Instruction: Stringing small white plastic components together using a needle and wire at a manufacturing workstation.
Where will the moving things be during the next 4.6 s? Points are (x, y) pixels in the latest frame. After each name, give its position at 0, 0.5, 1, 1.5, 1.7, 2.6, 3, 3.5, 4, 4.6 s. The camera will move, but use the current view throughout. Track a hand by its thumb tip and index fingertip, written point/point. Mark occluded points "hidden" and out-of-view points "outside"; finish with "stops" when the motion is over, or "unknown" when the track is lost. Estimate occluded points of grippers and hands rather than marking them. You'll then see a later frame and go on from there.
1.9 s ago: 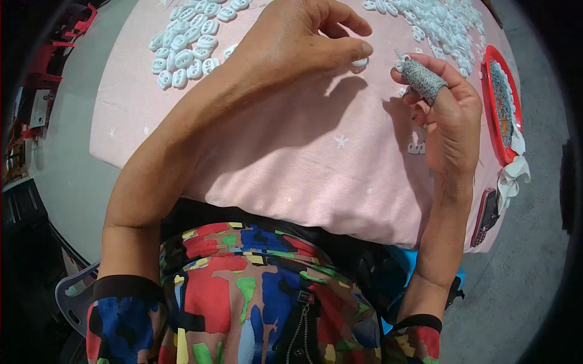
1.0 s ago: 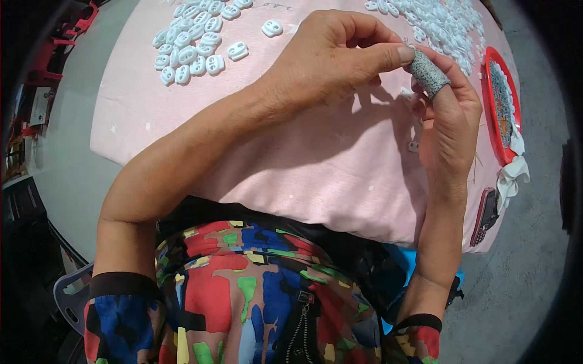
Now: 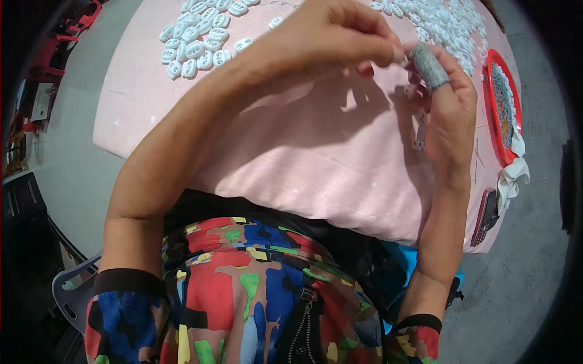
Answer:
small white plastic insert with spring: (404, 56) (385, 26) (391, 42) (379, 43) (400, 89) (419, 117) (410, 87) hidden hidden hidden
white oval plastic shell: hidden hidden (382, 78) (427, 83) (428, 84) (426, 94) stops
left hand: (405, 51)/(400, 59) (385, 17)/(382, 22) (392, 31)/(390, 36) (382, 40)/(380, 45) (391, 82)/(390, 79) (423, 108)/(417, 113) (411, 83)/(406, 90) (359, 209)/(357, 202) (345, 229)/(349, 221) (346, 217)/(348, 212)
right hand: (418, 65)/(403, 48) (382, 79)/(374, 63) (397, 92)/(388, 72) (431, 94)/(428, 81) (436, 94)/(430, 80) (461, 149)/(456, 132) (456, 145)/(450, 129) (457, 140)/(453, 126) (447, 148)/(444, 136) (446, 138)/(447, 124)

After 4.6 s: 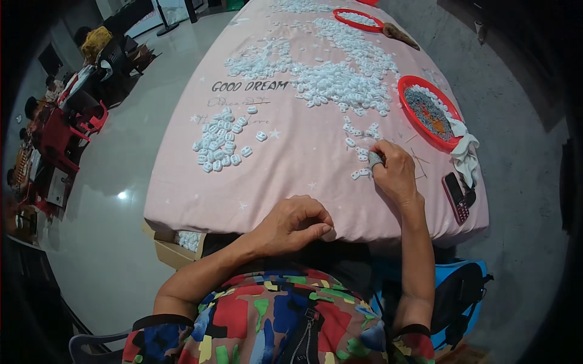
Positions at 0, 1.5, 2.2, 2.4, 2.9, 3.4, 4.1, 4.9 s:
small white plastic insert with spring: hidden (353, 173) (349, 175) (349, 178) (346, 180) (342, 182) (341, 179) (343, 173)
left hand: (325, 228)/(327, 227) (349, 172)/(350, 175) (346, 179)/(350, 171) (344, 180)/(348, 172) (341, 183)/(348, 172) (336, 184)/(343, 173) (337, 179)/(341, 171) (337, 173)/(342, 165)
right hand: (382, 161)/(378, 153) (363, 173)/(355, 163) (362, 176)/(358, 169) (361, 179)/(357, 172) (357, 182)/(353, 175) (348, 183)/(348, 177) (348, 183)/(348, 176) (353, 179)/(349, 169)

